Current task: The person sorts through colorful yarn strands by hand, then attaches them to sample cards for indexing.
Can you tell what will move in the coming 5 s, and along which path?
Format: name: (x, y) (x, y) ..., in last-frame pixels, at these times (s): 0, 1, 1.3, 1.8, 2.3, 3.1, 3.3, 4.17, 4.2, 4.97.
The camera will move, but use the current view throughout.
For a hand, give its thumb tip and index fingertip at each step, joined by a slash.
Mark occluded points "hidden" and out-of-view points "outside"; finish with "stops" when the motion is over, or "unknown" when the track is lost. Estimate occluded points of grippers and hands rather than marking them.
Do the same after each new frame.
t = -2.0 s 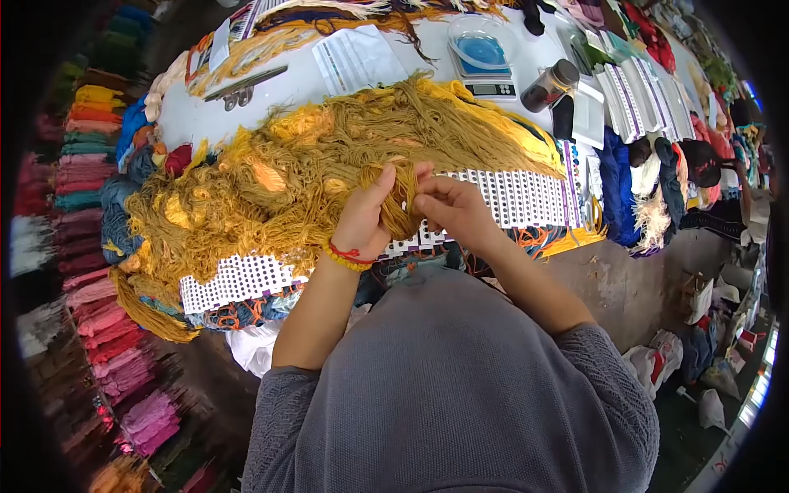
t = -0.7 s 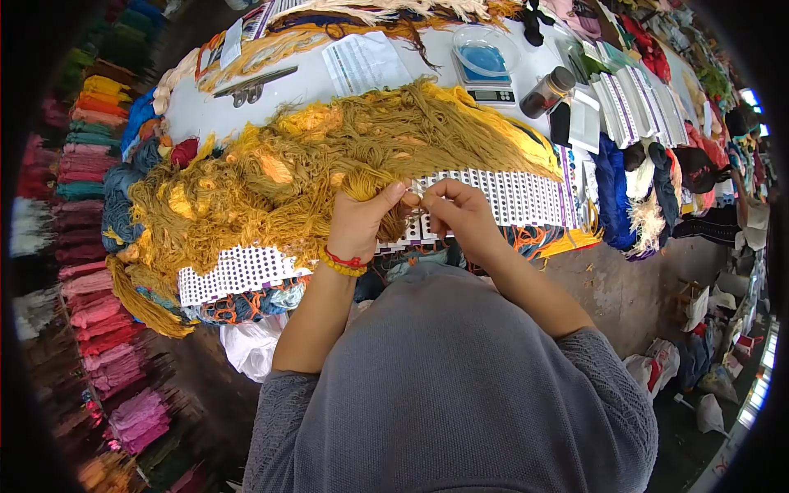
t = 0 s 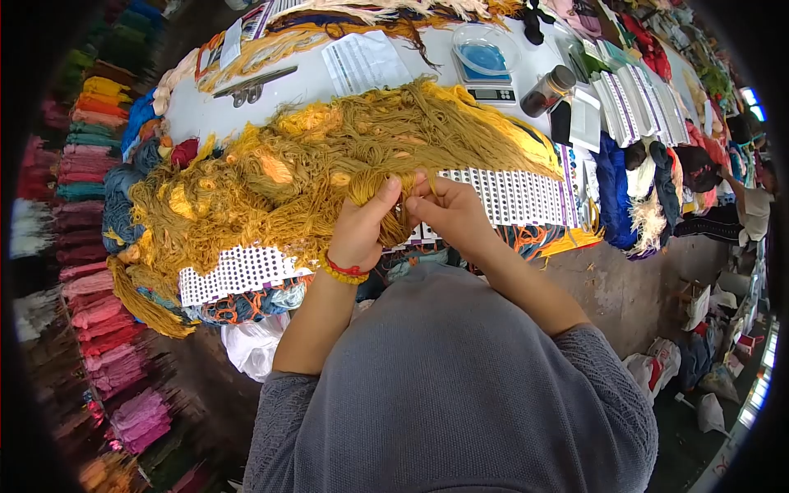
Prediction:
mustard yellow yarn bundle: (372, 189) (374, 187) (372, 187) (374, 187) (372, 186) (375, 185) (377, 185) (358, 194) (360, 192) (159, 233)
thin bunch of mustard yarn strands: hidden hidden hidden hidden hidden (425, 193) (428, 194) (433, 177) (429, 175) (597, 184)
left hand: (388, 179)/(412, 177) (384, 174)/(406, 167) (385, 176)/(408, 170) (394, 180)/(415, 174) (385, 174)/(413, 172) (395, 184)/(414, 175) (400, 185)/(416, 173) (357, 194)/(366, 203) (349, 190)/(358, 203) (123, 192)/(134, 192)
right hand: (412, 200)/(408, 197) (423, 193)/(423, 196) (419, 196)/(419, 199) (427, 178)/(414, 177) (431, 183)/(420, 179) (412, 208)/(414, 214) (411, 205)/(415, 212) (443, 176)/(449, 177) (442, 170)/(448, 172) (666, 165)/(659, 165)

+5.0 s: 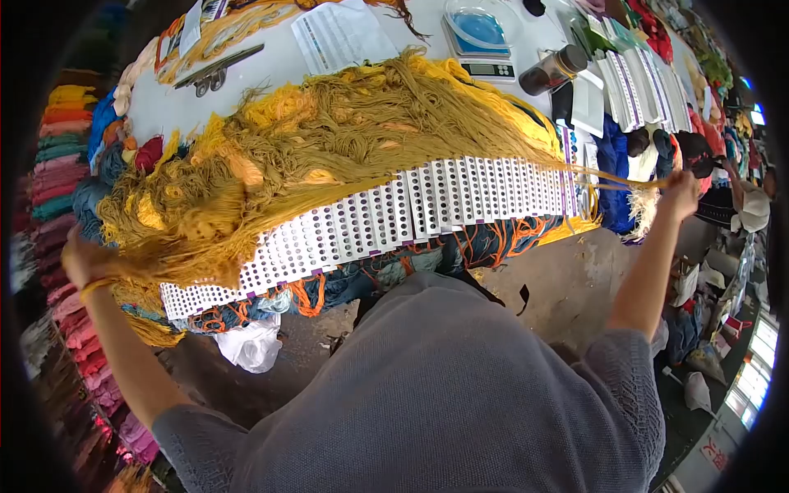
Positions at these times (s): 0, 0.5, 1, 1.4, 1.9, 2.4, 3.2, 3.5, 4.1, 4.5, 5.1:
mustard yellow yarn bundle: (129, 263) (353, 174) (361, 173) (358, 170) (364, 170) (346, 178) (417, 163) (445, 166) (377, 204) (353, 220) (357, 252)
thin bunch of mustard yarn strands: (604, 179) (489, 163) (489, 164) (487, 164) (487, 168) (463, 163) hidden hidden hidden hidden hidden
left hand: (85, 229)/(96, 224) (406, 176)/(408, 183) (410, 178)/(411, 179) (397, 178)/(391, 186) (407, 176)/(407, 182) (364, 178)/(371, 187) (456, 159)/(462, 153) (461, 149)/(484, 151) (426, 202)/(419, 164) (402, 222)/(396, 180) (357, 222)/(410, 215)
right hand: (680, 171)/(671, 168) (423, 174)/(424, 172) (421, 181)/(426, 174) (424, 177)/(432, 170) (428, 181)/(431, 173) (409, 188)/(420, 169) (451, 175)/(443, 174) (486, 182)/(477, 181) (453, 212)/(446, 211) (428, 232)/(422, 235) (430, 239)/(416, 235)

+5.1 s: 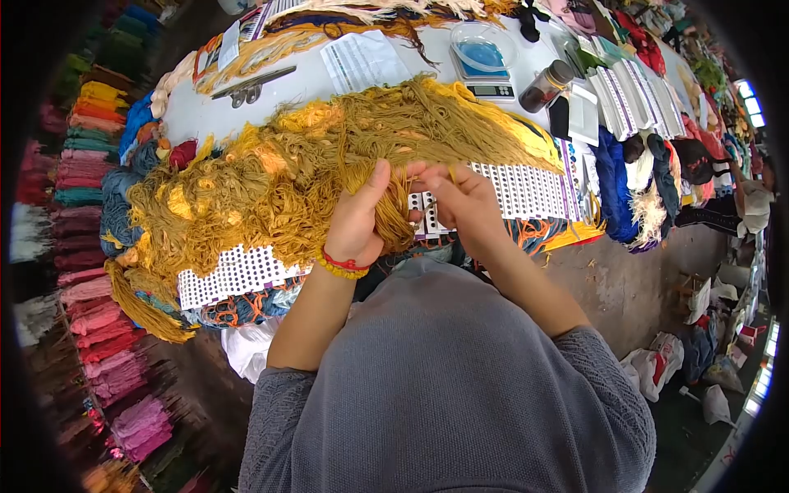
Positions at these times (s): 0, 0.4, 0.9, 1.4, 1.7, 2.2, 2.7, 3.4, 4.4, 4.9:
mustard yellow yarn bundle: (376, 191) (365, 184) (368, 191) (359, 183) (357, 184) (354, 184) (359, 190) (365, 198) (350, 158) (394, 165)
thin bunch of mustard yarn strands: (451, 174) (432, 180) (440, 178) (424, 178) (425, 179) (424, 179) (429, 183) (420, 168) (522, 151) (504, 158)
left hand: (378, 160)/(419, 166) (383, 168)/(418, 167) (368, 161)/(402, 167) (382, 178)/(410, 169) (390, 182)/(401, 175) (386, 183)/(395, 178) (391, 186)/(400, 182) (336, 166)/(343, 172) (385, 157)/(390, 164) (433, 174)/(435, 177)
right hand: (434, 177)/(423, 178) (409, 192)/(406, 195) (442, 176)/(417, 178) (398, 190)/(398, 192) (400, 191)/(402, 194) (400, 190)/(402, 192) (404, 192)/(404, 195) (446, 156)/(451, 157) (486, 159)/(485, 161) (448, 178)/(449, 173)

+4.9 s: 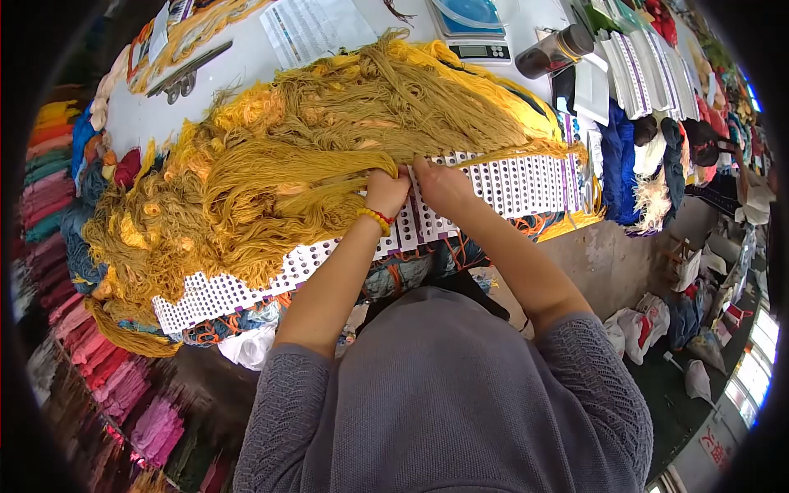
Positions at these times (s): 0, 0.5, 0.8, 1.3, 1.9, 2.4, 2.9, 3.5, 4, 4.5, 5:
mustard yellow yarn bundle: (355, 165) (360, 168) (353, 164) (358, 174) (190, 215) (354, 202) (317, 272) (317, 300) (319, 304) (321, 295) (316, 305)
thin bunch of mustard yarn strands: (499, 154) (498, 161) (495, 157) (491, 160) (352, 183) hidden hidden hidden hidden hidden hidden
left hand: (406, 174)/(409, 177) (406, 177)/(404, 183) (396, 178)/(389, 183) (406, 176)/(414, 176) (165, 213)/(174, 216) (400, 209)/(417, 192) (361, 273)/(374, 243) (368, 304)/(378, 284) (362, 305)/(384, 286) (359, 295)/(378, 273) (369, 311)/(370, 279)
right hand: (425, 179)/(426, 173) (419, 174)/(423, 165) (422, 179)/(427, 169) (419, 186)/(423, 178) (407, 191)/(416, 168) (408, 215)/(399, 208) (392, 273)/(391, 273) (394, 294)/(388, 289) (399, 304)/(394, 298) (388, 304)/(386, 303) (385, 301)/(385, 303)

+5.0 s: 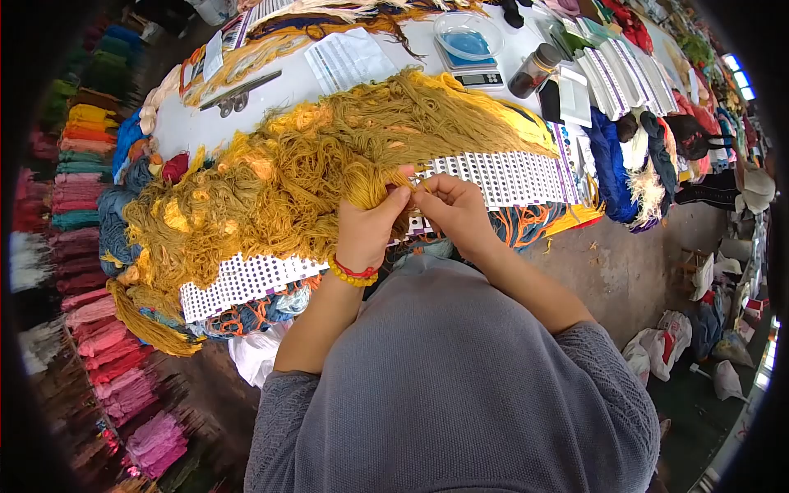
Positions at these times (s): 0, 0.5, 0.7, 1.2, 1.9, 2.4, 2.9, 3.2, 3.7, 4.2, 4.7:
mustard yellow yarn bundle: (367, 186) (370, 187) (371, 184) (370, 186) (359, 183) (362, 184) (362, 184) (361, 184) (362, 184) (369, 205) (219, 215)
thin bunch of mustard yarn strands: hidden hidden hidden hidden (414, 182) (416, 185) (420, 185) (420, 185) (418, 190) (422, 173) (482, 140)
left hand: (406, 188)/(406, 168) (407, 188)/(409, 169) (408, 187)/(410, 167) (384, 179)/(398, 173) (388, 177)/(400, 167) (398, 185)/(395, 159) (397, 186)/(401, 162) (383, 184)/(401, 177) (385, 180)/(408, 184) (346, 170)/(356, 177) (172, 208)/(179, 207)
right hand: (416, 196)/(416, 202) (419, 191)/(419, 199) (425, 185)/(424, 192) (438, 170)/(437, 179) (405, 191)/(404, 193) (409, 195)/(407, 203) (414, 191)/(414, 201) (419, 190)/(417, 198) (420, 196)/(415, 207) (442, 162)/(450, 164) (559, 120)/(559, 123)

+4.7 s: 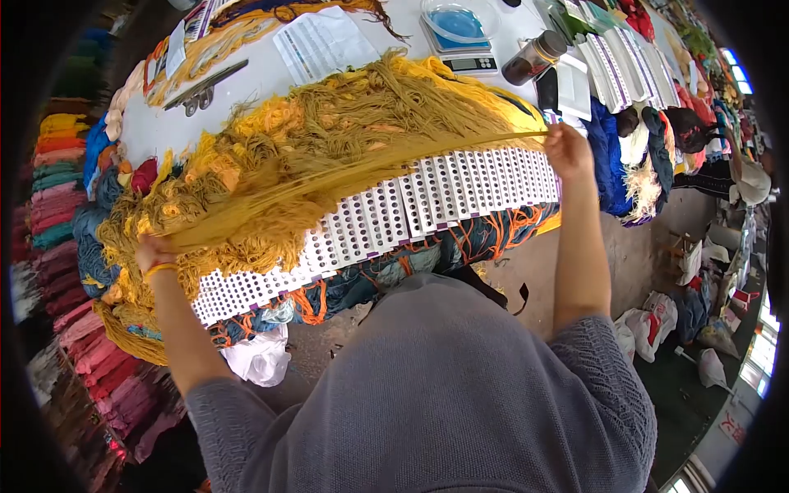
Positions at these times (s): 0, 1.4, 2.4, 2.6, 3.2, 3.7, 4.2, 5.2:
mustard yellow yarn bundle: (191, 232) (380, 161) (388, 162) (368, 170) (258, 179) (463, 149) (471, 163) (484, 180)
thin bunch of mustard yarn strands: (475, 141) (498, 149) (494, 148) (478, 149) (372, 172) hidden hidden hidden
left hand: (142, 233)/(149, 230) (428, 160)/(428, 164) (428, 161)/(433, 161) (393, 171)/(400, 174) (273, 171)/(289, 177) (489, 132)/(521, 140) (507, 152)/(514, 144) (488, 156)/(513, 152)
right hand: (563, 123)/(563, 127) (437, 164)/(440, 160) (437, 172)/(438, 163) (426, 175)/(434, 156) (429, 173)/(433, 159) (519, 161)/(510, 161) (511, 183)/(508, 183) (532, 167)/(526, 170)

